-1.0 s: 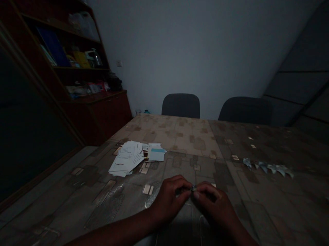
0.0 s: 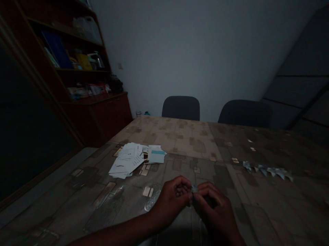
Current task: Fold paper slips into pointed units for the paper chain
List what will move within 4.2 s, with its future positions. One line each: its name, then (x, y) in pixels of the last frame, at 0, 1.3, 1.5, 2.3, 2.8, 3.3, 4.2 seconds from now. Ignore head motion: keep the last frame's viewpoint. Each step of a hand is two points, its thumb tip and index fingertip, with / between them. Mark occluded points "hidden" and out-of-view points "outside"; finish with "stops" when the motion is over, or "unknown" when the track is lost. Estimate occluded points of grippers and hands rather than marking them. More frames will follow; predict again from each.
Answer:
small folded paper unit: (194, 189) (197, 197) (197, 198) (196, 198) stops
right hand: (195, 195)/(196, 205) (203, 196)/(198, 191) (203, 197)/(199, 197) (200, 197)/(197, 201) (202, 203)/(194, 197) (197, 201)/(194, 199) (200, 199)/(196, 201)

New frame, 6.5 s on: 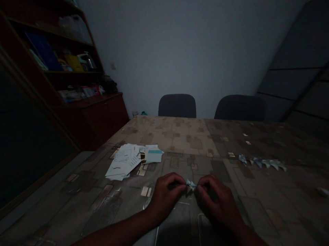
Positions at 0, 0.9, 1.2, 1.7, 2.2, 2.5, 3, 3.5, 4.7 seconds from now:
small folded paper unit: (190, 186) (191, 191) (190, 189) (194, 188) (195, 189) (194, 190) (193, 192) (197, 191) (193, 197)
left hand: (184, 188)/(186, 190) (188, 193)/(188, 194) (187, 192)/(187, 194) (183, 183)/(185, 183) (183, 184)/(186, 186) (183, 184)/(186, 185) (183, 185)/(186, 186) (183, 187)/(187, 189) (189, 199)/(191, 199)
right hand: (200, 187)/(199, 192) (196, 192)/(195, 195) (193, 192)/(193, 193) (198, 186)/(199, 191) (198, 188)/(199, 194) (198, 188)/(198, 194) (199, 190)/(202, 200) (205, 191)/(205, 198) (198, 196)/(199, 203)

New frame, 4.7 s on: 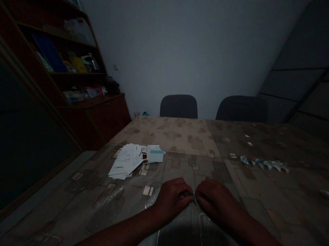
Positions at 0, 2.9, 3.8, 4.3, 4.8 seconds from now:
small folded paper unit: (195, 197) (295, 166) stops
left hand: (190, 199)/(193, 199) (187, 183)/(187, 194) stops
right hand: (200, 196)/(200, 203) (299, 164)/(300, 167) (311, 189)/(309, 186) unknown

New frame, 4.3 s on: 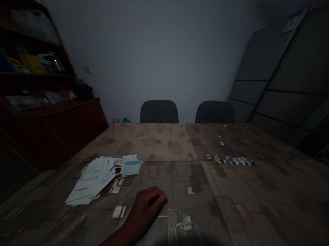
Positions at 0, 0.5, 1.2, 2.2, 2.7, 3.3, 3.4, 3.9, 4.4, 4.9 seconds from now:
paper slip with blue stripe: (132, 167) (132, 167) (132, 167) (132, 167) (132, 167) (133, 166) (134, 167) (147, 181) (167, 216) (167, 211)
left hand: (164, 196)/(164, 208) (164, 195)/(165, 206) (107, 184)/(108, 170) (104, 179)/(106, 180) (128, 177)/(133, 168) (128, 168)/(126, 171) (128, 171)/(127, 173) (142, 180)/(142, 189) (160, 224)/(161, 226) (155, 223)/(161, 225)

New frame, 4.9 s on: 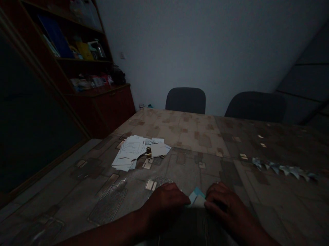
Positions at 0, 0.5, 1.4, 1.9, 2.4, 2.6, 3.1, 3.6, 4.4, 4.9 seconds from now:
paper slip with blue stripe: (197, 198) (199, 197) (202, 206) (206, 205) (201, 207) (197, 201) (197, 201) (195, 201) stops
left hand: (183, 204)/(189, 209) (187, 203)/(193, 198) (188, 201)/(192, 199) (193, 208)/(198, 204) (191, 204)/(186, 213) (191, 209)/(189, 214) (199, 237)/(201, 227) outside/(205, 232) outside/(205, 234) (182, 203)/(184, 204)
right hand: (203, 201)/(210, 212) (207, 197)/(213, 208) (208, 197)/(206, 194) (210, 196)/(209, 197) (209, 220)/(203, 209) (208, 217)/(204, 215) (202, 202)/(209, 211) (202, 201)/(204, 209) (200, 199)/(206, 206) (201, 199)/(206, 206)

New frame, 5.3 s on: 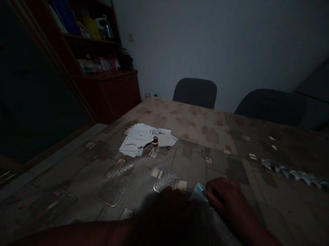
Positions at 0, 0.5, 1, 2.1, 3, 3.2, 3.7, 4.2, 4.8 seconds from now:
paper slip with blue stripe: (199, 193) (201, 187) (200, 187) (204, 187) (202, 187) (202, 187) (199, 187) (199, 187) (205, 187)
left hand: (189, 216)/(192, 208) (187, 201)/(196, 191) (186, 205)/(195, 192) (192, 210)/(190, 203) (189, 206)/(190, 203) (189, 207)/(189, 204) (188, 212)/(192, 197) (186, 214)/(189, 202) (194, 201)/(200, 198)
right hand: (205, 192)/(210, 199) (207, 187)/(211, 195) (206, 186)/(211, 193) (218, 184)/(228, 196) (211, 190)/(217, 197) (211, 190)/(217, 197) (204, 187)/(209, 191) (205, 186)/(210, 192) (212, 180)/(213, 188)

